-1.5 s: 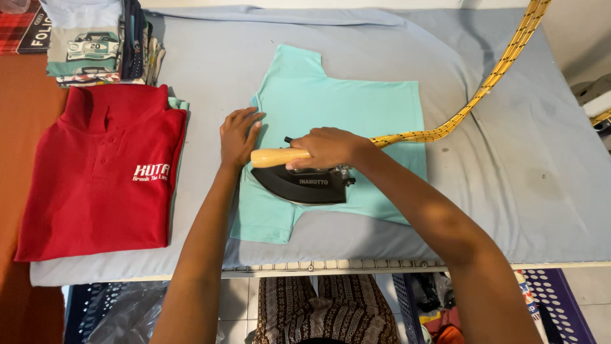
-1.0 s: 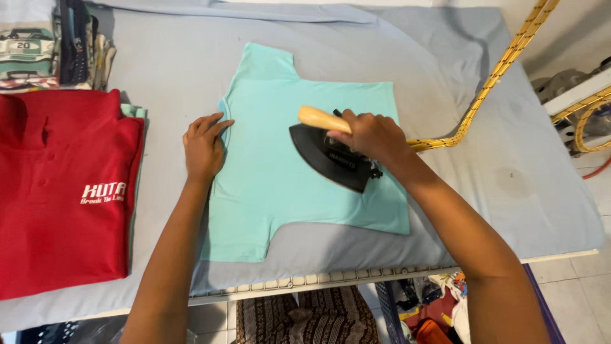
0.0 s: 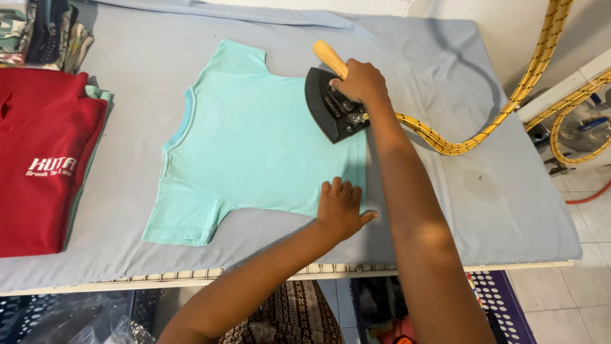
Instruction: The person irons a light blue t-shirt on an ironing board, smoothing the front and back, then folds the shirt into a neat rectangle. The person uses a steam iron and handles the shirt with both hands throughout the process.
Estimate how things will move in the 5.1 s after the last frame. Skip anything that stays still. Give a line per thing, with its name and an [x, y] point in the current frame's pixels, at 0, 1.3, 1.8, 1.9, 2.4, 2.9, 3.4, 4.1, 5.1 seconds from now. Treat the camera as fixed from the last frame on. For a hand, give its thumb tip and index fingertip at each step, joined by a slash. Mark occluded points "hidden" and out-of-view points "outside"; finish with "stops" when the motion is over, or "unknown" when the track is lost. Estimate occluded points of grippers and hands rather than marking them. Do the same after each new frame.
black steam iron with wooden handle: [337, 101] [325, 166] [334, 193] [328, 190] [296, 190] [242, 173] [220, 160] [296, 186] [332, 128]
left hand: [370, 210]/[351, 201] [210, 167]/[202, 138] [209, 164]/[201, 135] [205, 160]/[198, 136] [192, 171]/[195, 143] [171, 159]/[175, 135] [167, 155]/[154, 121] [214, 133]/[208, 100] [224, 133]/[204, 106]
right hand: [332, 85]/[350, 75] [343, 158]/[332, 147] [352, 189]/[347, 172] [346, 183]/[342, 167] [310, 182]/[310, 168] [252, 159]/[262, 149] [234, 143]/[234, 127] [312, 171]/[318, 157] [345, 115]/[349, 99]

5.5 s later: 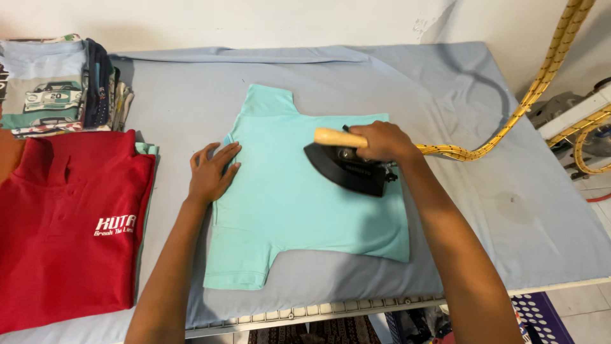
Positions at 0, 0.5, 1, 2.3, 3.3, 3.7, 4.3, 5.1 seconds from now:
black steam iron with wooden handle: [347, 163] [292, 137] [280, 129] [284, 166] [265, 220] [321, 189] [380, 180] [424, 191]
left hand: [240, 166]/[238, 148] [235, 166]/[233, 151] [233, 165]/[232, 152] [230, 163]/[227, 149] [216, 162]/[217, 141] [238, 174]/[238, 155] [238, 171]/[238, 154] [232, 200]/[222, 174]
right hand: [361, 151]/[356, 141] [301, 121]/[304, 108] [290, 109]/[287, 97] [297, 149]/[291, 134] [277, 206]/[265, 190] [334, 169]/[335, 160] [397, 169]/[398, 153] [444, 178]/[449, 166]

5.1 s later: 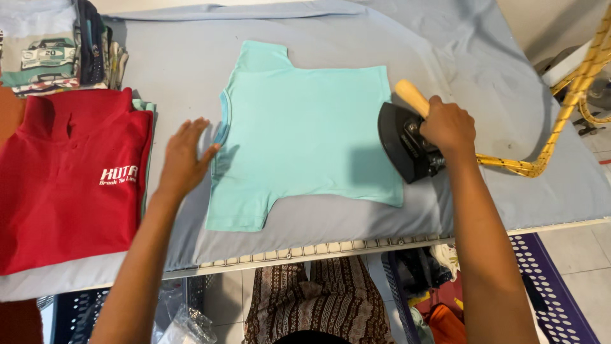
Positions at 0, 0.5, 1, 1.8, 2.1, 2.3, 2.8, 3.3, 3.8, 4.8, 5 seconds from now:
black steam iron with wooden handle: [410, 138] [382, 158] [361, 175] [258, 159] [259, 192] [250, 201] [276, 128] [279, 146] [264, 93] [374, 94] [377, 109]
left hand: [222, 149]/[211, 125] [238, 170]/[223, 145] [238, 172]/[228, 146] [192, 163]/[192, 158] [181, 163]/[184, 155] [179, 158]/[181, 151] [221, 169]/[217, 147] [225, 134]/[223, 117] [224, 133]/[228, 114] [219, 135]/[227, 117] [223, 137]/[229, 123]
right hand: [429, 122]/[434, 110] [400, 140]/[399, 128] [379, 163]/[368, 151] [268, 139]/[260, 128] [266, 177]/[253, 173] [257, 183]/[245, 174] [290, 107]/[288, 91] [281, 132]/[286, 116] [265, 72]/[267, 59] [378, 82]/[394, 64] [389, 95]/[392, 78]

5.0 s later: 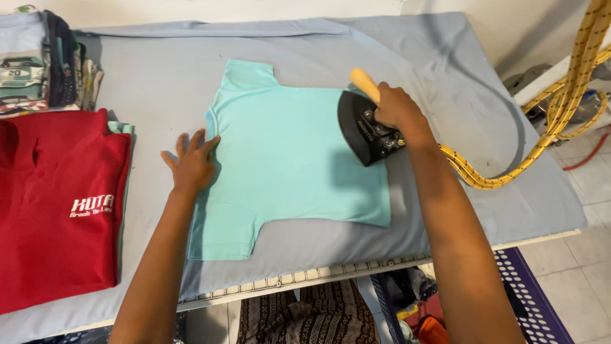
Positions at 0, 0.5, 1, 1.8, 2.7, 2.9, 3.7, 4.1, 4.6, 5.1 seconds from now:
black steam iron with wooden handle: [368, 125] [360, 141] [358, 167] [358, 160] [347, 180] [335, 180] [354, 130] [362, 126] [300, 115] [269, 103]
left hand: [210, 154]/[217, 140] [389, 221]/[385, 214] [332, 205]/[319, 192] [238, 170]/[224, 143] [234, 167]/[223, 142] [235, 165]/[223, 140] [228, 163]/[225, 139] [227, 166]/[224, 143] stops
right hand: [379, 111]/[382, 94] [377, 127]/[371, 114] [373, 154]/[365, 144] [371, 143]/[373, 131] [352, 178]/[360, 157] [333, 177]/[346, 160] [355, 100]/[374, 88] [365, 99]/[367, 80] [291, 91]/[289, 72] [259, 74]/[262, 53]

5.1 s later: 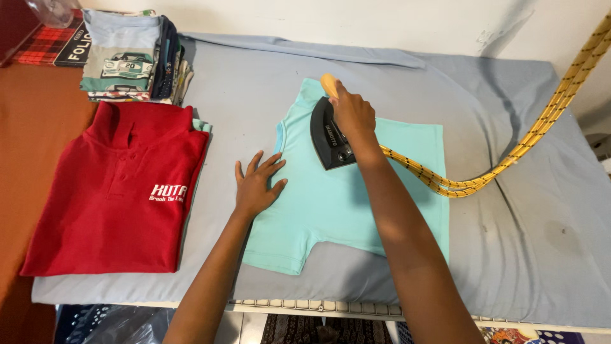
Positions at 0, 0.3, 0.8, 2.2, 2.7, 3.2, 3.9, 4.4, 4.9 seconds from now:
black steam iron with wooden handle: [333, 131] [337, 158] [353, 142] [332, 108] [325, 146] [316, 157] [359, 226] [431, 245] [451, 203]
left hand: [285, 181]/[284, 164] [283, 130]/[288, 124] [331, 102]/[337, 98] [291, 121]/[288, 126] [286, 115]/[284, 112] [264, 179]/[261, 160] [258, 180]/[248, 154] [332, 185]/[313, 153] [330, 184]/[312, 153]
right hand: [330, 103]/[336, 84] [337, 132]/[341, 110] [357, 120]/[365, 100] [330, 82]/[333, 63] [324, 129]/[320, 108] [310, 137]/[301, 108] [372, 215]/[364, 193] [453, 236]/[453, 214] [474, 190]/[476, 176]

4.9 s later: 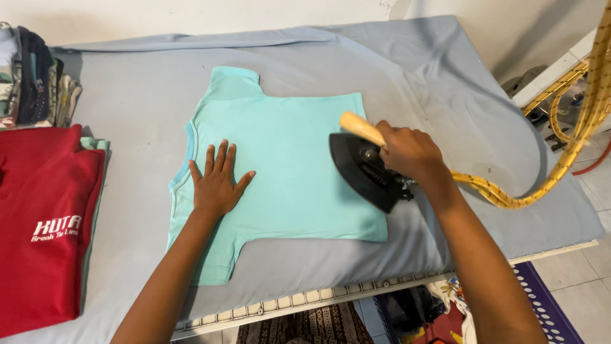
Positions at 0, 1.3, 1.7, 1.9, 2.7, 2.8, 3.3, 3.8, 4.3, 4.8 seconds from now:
black steam iron with wooden handle: [368, 167] [327, 133] [306, 130] [295, 130] [254, 147] [249, 160] [232, 122] [228, 199] [286, 142] [321, 171]
left hand: [252, 174]/[230, 145] [252, 171]/[229, 143] [251, 171]/[229, 144] [248, 171]/[223, 143] [194, 181]/[184, 155] [189, 191]/[180, 165] [173, 188]/[167, 179] [157, 181]/[137, 158] [184, 195]/[194, 178] [180, 192]/[191, 178]
right hand: [386, 150]/[385, 136] [342, 114]/[334, 98] [318, 107]/[314, 93] [306, 111]/[297, 96] [262, 124]/[248, 114] [256, 137]/[239, 127] [237, 98]/[231, 82] [236, 175]/[214, 163] [296, 116]/[297, 103] [337, 151]/[323, 135]

